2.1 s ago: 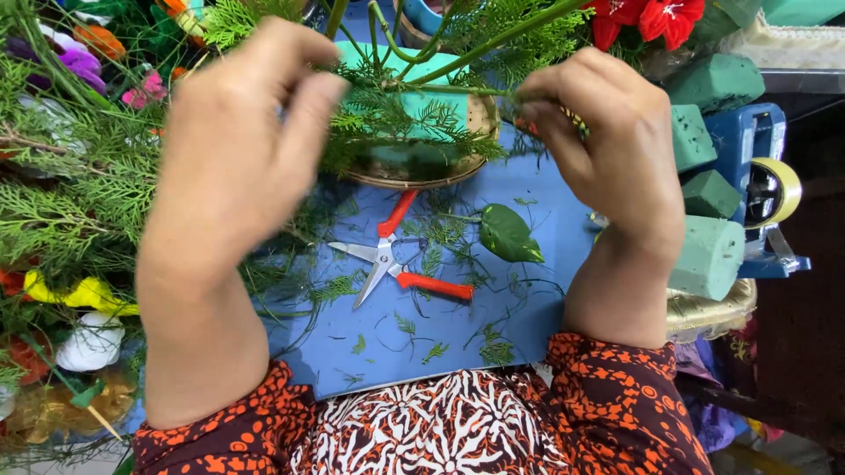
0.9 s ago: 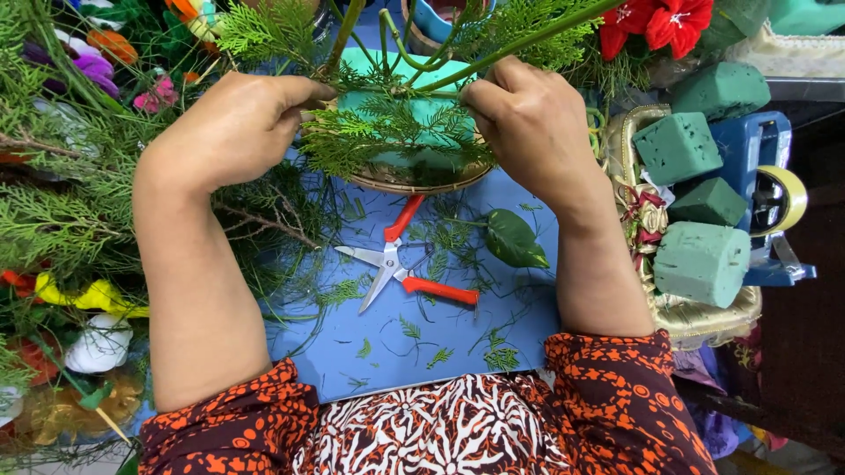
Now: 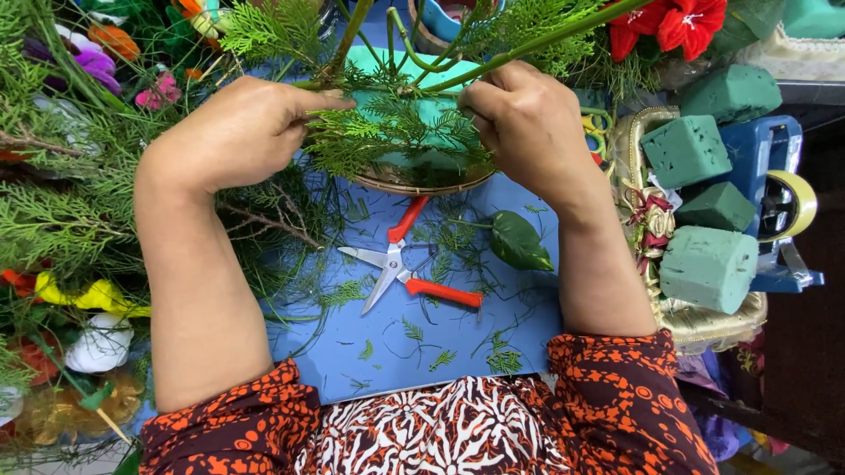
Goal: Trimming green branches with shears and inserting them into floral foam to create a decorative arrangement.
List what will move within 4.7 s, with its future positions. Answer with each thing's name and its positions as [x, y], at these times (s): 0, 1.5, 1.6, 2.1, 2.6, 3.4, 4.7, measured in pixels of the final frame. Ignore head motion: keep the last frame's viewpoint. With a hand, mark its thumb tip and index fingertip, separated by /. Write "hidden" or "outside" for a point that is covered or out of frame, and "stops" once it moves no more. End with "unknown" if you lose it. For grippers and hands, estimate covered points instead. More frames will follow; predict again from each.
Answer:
left hand: [288, 123]/[350, 103] [291, 124]/[349, 108] [293, 125]/[349, 109] [295, 123]/[347, 105] [295, 126]/[347, 107] [300, 125]/[348, 104] [67, 107]/[71, 18]
right hand: [491, 104]/[474, 105] [493, 105]/[467, 111] [491, 103]/[463, 106] [471, 108]/[475, 107] [504, 116]/[460, 104] [477, 98]/[455, 102] [606, 133]/[597, 118]

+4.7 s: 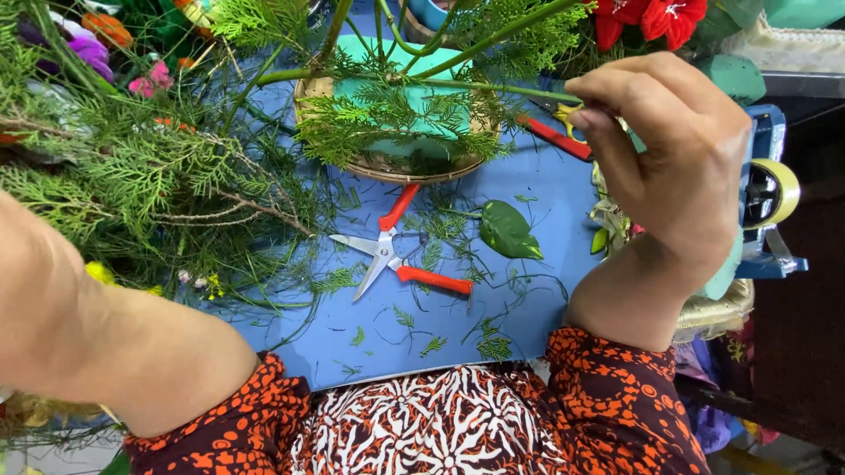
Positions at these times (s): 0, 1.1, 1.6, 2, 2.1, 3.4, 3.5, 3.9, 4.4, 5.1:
left hand: [51, 56]/outside [231, 259]/[219, 232] [233, 240]/[221, 214] [239, 234]/[232, 226] [254, 232]/[258, 223] [344, 180]/[314, 135] [344, 181]/[311, 136] [342, 186]/[321, 156] [334, 185]/[319, 164] [338, 185]/[324, 163]
right hand: [582, 100]/[574, 88] [424, 250]/[435, 237] [411, 194]/[412, 166] [429, 170]/[428, 157] [432, 168]/[430, 159] [473, 154]/[501, 117] [471, 158]/[499, 120] [513, 133]/[508, 125] [480, 78]/[481, 77] [490, 101]/[484, 96]

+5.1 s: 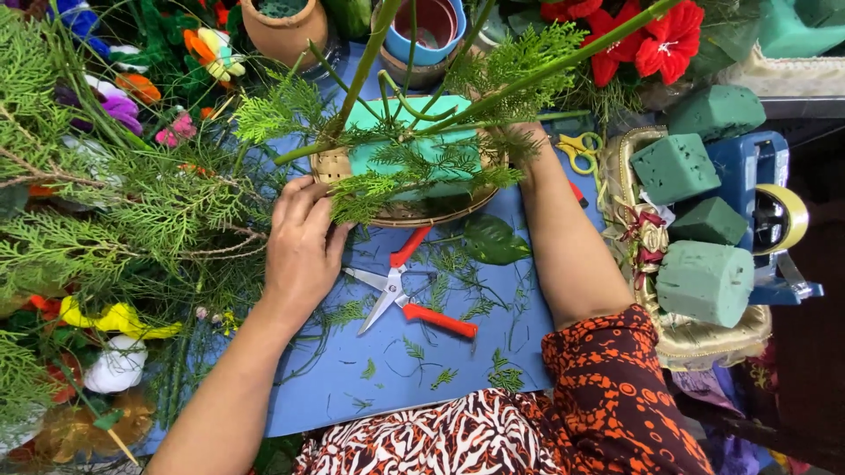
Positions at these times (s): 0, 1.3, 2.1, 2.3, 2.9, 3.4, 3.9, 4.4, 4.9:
red-handled pruning shears: [396, 286] [396, 286] [396, 286] [396, 286] [396, 286] [396, 286] [396, 286] [400, 286] [410, 272]
small cypress sprig: hidden hidden hidden hidden hidden hidden hidden [51, 272] [67, 261]
left hand: [349, 224]/[336, 204] [348, 211]/[337, 192] [354, 213]/[338, 193] [352, 212]/[336, 193] [332, 214]/[325, 189] [280, 229]/[257, 210] [241, 286]/[221, 270] [149, 282]/[146, 277] [159, 265]/[132, 281]
right hand: [494, 137]/[487, 132] [494, 103]/[492, 110] [493, 101]/[490, 114] [492, 106]/[489, 116] [497, 146]/[505, 146] [528, 176]/[539, 182] [431, 331]/[412, 250] [430, 324]/[407, 251] [435, 301]/[431, 248]

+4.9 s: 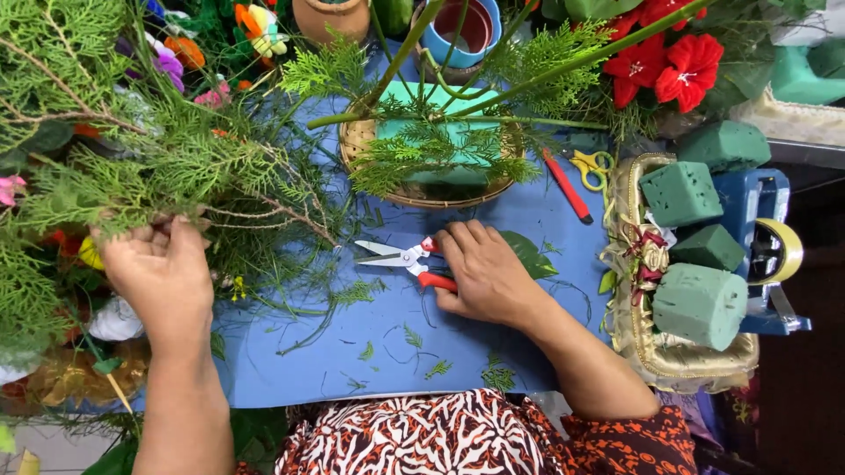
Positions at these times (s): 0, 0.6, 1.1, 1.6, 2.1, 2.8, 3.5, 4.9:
red-handled pruning shears: [416, 260] [423, 247] [336, 282] [294, 266] [290, 259] [286, 263] [286, 260] [400, 284]
large cypress branch: [193, 178] [208, 168] [209, 175] [209, 179] [212, 175] stops
small cypress sprig: [92, 201] [91, 224] [97, 225] [97, 237] [96, 230] [103, 228] [105, 229] [447, 213]
left hand: [177, 219]/[150, 230] [192, 221]/[175, 216] [178, 216]/[184, 214] [164, 228]/[150, 231] [171, 235]/[131, 246] [174, 232]/[143, 238] [170, 235]/[132, 246] [446, 234]/[451, 236]
right hand: [438, 289]/[441, 237] [441, 281]/[438, 233] [351, 316]/[348, 299] [297, 289]/[316, 291] [300, 283]/[320, 280] [304, 294]/[300, 277] [305, 288]/[324, 280] [426, 275]/[443, 249]

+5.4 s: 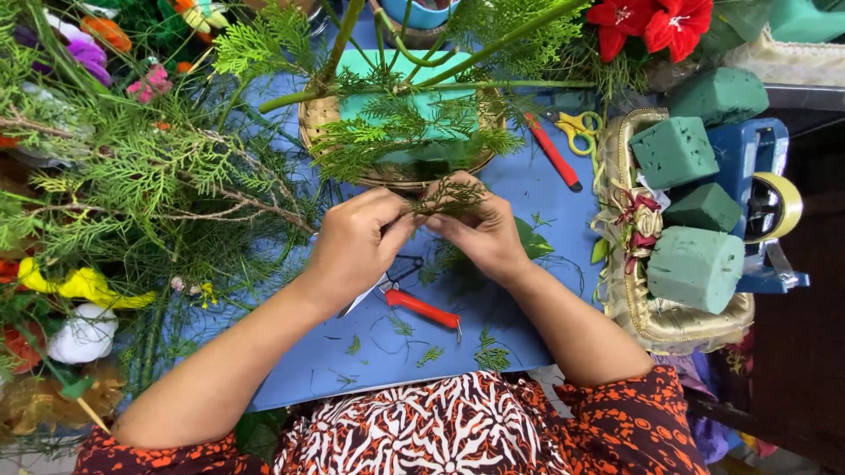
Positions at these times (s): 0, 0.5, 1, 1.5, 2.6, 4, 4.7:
small cypress sprig: [446, 201] [459, 163] [460, 174] [445, 174] stops
left hand: [417, 211]/[416, 219] [369, 173]/[335, 150] [374, 172]/[348, 124] [367, 166]/[345, 128] [360, 162]/[345, 124] [358, 163]/[355, 123] [358, 161]/[352, 122]
right hand: [421, 218]/[420, 205] [434, 168]/[433, 162] [440, 161]/[437, 156] [434, 164]/[430, 156] [432, 162]/[431, 153] [431, 157]/[427, 152] [430, 152]/[427, 146]

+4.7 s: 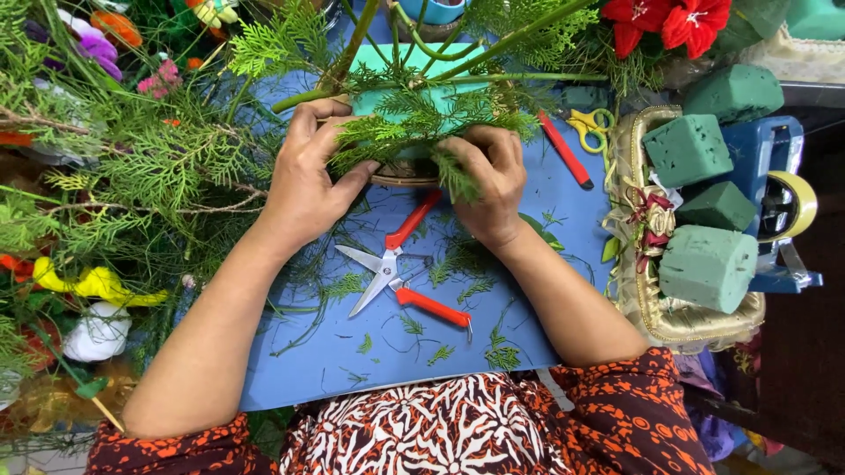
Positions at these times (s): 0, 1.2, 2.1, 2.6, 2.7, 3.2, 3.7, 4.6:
small cypress sprig: [453, 173] [497, 174] [456, 190] [482, 163] [489, 153] [453, 169] [447, 161] [450, 162]
left hand: [372, 159]/[368, 120] [374, 160]/[334, 107] [412, 197]/[413, 199] [405, 190]/[401, 182] [387, 177]/[379, 168] [386, 161]/[362, 124] [383, 157]/[358, 159] [379, 154]/[358, 156]
right hand: [445, 150]/[442, 144] [454, 165]/[471, 162] [432, 188]/[424, 167] [449, 169]/[448, 168] [462, 158]/[463, 153] [448, 151]/[444, 146] stops

